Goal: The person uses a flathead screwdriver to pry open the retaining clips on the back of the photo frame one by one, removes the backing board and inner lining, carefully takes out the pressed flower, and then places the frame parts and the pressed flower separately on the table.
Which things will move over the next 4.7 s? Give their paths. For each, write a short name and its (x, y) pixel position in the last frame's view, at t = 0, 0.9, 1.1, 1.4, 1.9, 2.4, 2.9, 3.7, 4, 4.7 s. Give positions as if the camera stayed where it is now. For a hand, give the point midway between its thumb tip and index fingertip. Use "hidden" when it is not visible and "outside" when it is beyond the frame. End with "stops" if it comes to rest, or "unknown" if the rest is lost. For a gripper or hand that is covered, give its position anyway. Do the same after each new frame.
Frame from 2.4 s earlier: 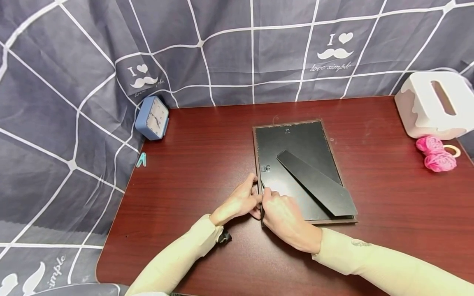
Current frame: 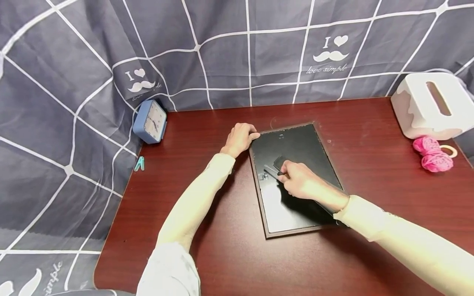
yellow-handled flathead screwdriver: (281, 174) (286, 178) (283, 181) (280, 184) (276, 187) (273, 188) (265, 190) stops
brown photo frame with white mat: (299, 176) (304, 193) (306, 192) (309, 184) (314, 177) stops
black backing board with stand: (299, 176) (304, 193) (306, 192) (309, 184) (314, 177) stops
left hand: (261, 134) (246, 174) (246, 184) (248, 189) (258, 192) (259, 186) stops
right hand: (282, 178) (287, 181) (284, 183) (281, 187) (277, 190) (273, 189) (272, 194) (272, 186) stops

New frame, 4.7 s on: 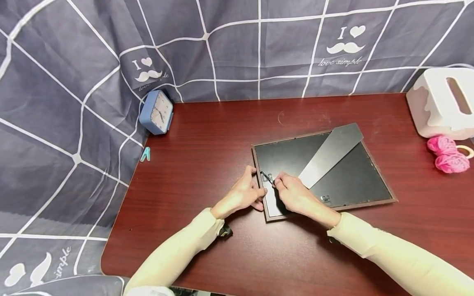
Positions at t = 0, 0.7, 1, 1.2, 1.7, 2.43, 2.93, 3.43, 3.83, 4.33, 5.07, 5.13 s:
yellow-handled flathead screwdriver: (275, 184) (270, 183) (270, 182) (269, 182) (341, 187) (468, 222) stops
brown photo frame with white mat: (321, 172) (321, 172) (321, 172) (321, 172) (322, 175) (305, 182) (295, 186) (283, 181) (275, 170) stops
black backing board with stand: (321, 172) (321, 172) (321, 172) (321, 172) (322, 175) (306, 182) (295, 187) (283, 181) (275, 170) stops
left hand: (265, 182) (265, 182) (266, 182) (265, 181) (268, 144) (246, 170) (241, 188) (237, 197) stops
right hand: (278, 183) (274, 187) (273, 187) (273, 186) (331, 181) (472, 207) unknown

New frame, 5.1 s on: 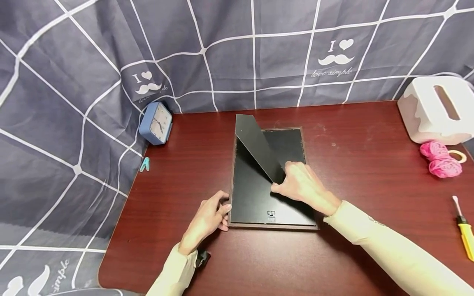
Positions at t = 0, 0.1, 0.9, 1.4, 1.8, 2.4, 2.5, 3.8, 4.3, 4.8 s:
black backing board with stand: (271, 175) (271, 175) (271, 175) (282, 180) (291, 186) (293, 187) (295, 188) hidden hidden (368, 144)
left hand: (234, 204) (234, 204) (233, 202) (234, 202) (234, 202) (237, 191) (237, 191) (237, 191) (237, 180) (238, 174)
right hand: (285, 184) (285, 184) (282, 178) (295, 185) (311, 195) (343, 227) (345, 226) unknown

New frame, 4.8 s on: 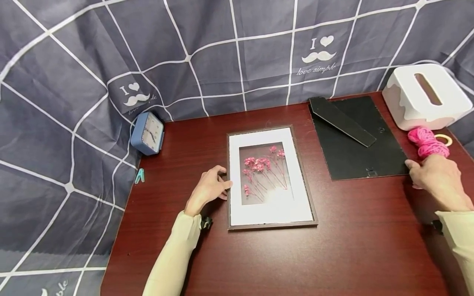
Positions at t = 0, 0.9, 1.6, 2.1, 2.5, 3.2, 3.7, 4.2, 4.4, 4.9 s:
large branched pink pressed flower sprig: (277, 164) (277, 164) (274, 164) (283, 160) (300, 164) (374, 189) (384, 191) (408, 196) stops
pale pink pressed flower sprig: (262, 173) (262, 173) (262, 173) (268, 169) (272, 173) stops
right hand: (417, 171) (292, 168) (286, 172) (293, 168) (308, 173) (386, 198) unknown

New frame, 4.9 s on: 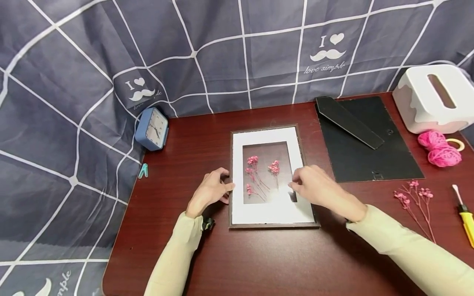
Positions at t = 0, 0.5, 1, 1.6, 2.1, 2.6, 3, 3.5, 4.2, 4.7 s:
pale pink pressed flower sprig: (276, 173) (276, 173) (274, 174) (276, 173) (311, 178) (365, 194) (388, 198) stops
right hand: (294, 186) (280, 185) (284, 182) (287, 183) (319, 191) (373, 206) (396, 211) (397, 210) (289, 183) (265, 177)

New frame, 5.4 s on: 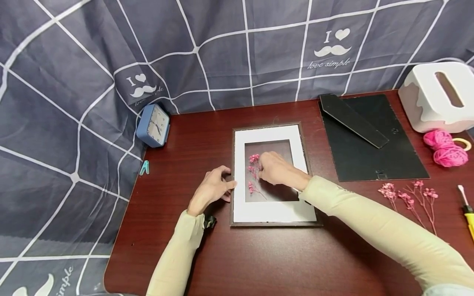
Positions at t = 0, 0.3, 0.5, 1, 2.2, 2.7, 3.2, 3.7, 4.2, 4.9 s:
small bright pink pressed flower sprig: (256, 164) (259, 163) (264, 161) (290, 171) (373, 194) stops
right hand: (266, 175) (270, 176) (276, 176) (299, 189) (381, 210) (381, 210) (335, 192) (278, 185) (266, 185) (265, 181)

